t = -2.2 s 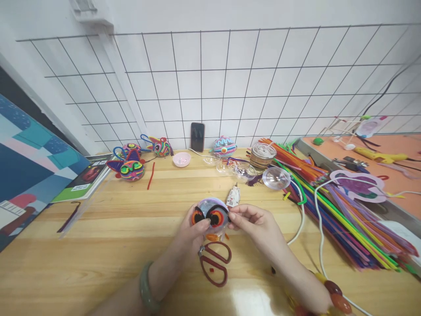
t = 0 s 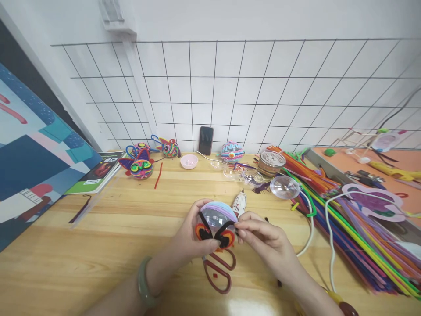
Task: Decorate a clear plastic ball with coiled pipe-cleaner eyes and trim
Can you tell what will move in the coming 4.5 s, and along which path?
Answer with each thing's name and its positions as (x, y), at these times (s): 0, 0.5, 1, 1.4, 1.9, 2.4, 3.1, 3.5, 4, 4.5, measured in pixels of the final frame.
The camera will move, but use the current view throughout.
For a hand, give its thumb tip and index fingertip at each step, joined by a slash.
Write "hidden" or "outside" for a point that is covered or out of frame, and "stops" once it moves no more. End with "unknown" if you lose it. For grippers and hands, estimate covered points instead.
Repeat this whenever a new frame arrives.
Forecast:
left hand: (220, 244)/(212, 204) (219, 241)/(214, 206) (222, 240)/(214, 206) (223, 241)/(212, 205) (224, 240)/(211, 205) (224, 240)/(211, 205) (223, 238)/(210, 201) (218, 232)/(213, 204) stops
right hand: (241, 233)/(233, 228) (242, 231)/(234, 220) (243, 232)/(230, 223) (243, 231)/(231, 222) (243, 230)/(232, 220) (243, 229)/(233, 220) (241, 230)/(230, 217) (234, 236)/(227, 215) stops

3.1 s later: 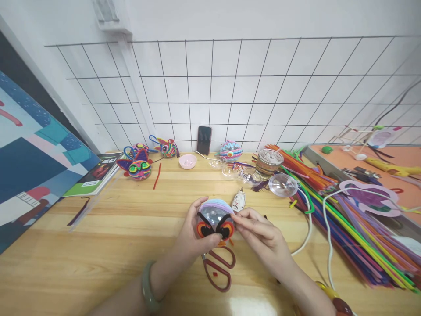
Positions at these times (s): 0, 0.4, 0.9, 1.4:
right hand: (240, 228)/(228, 216) (233, 235)/(226, 214) stops

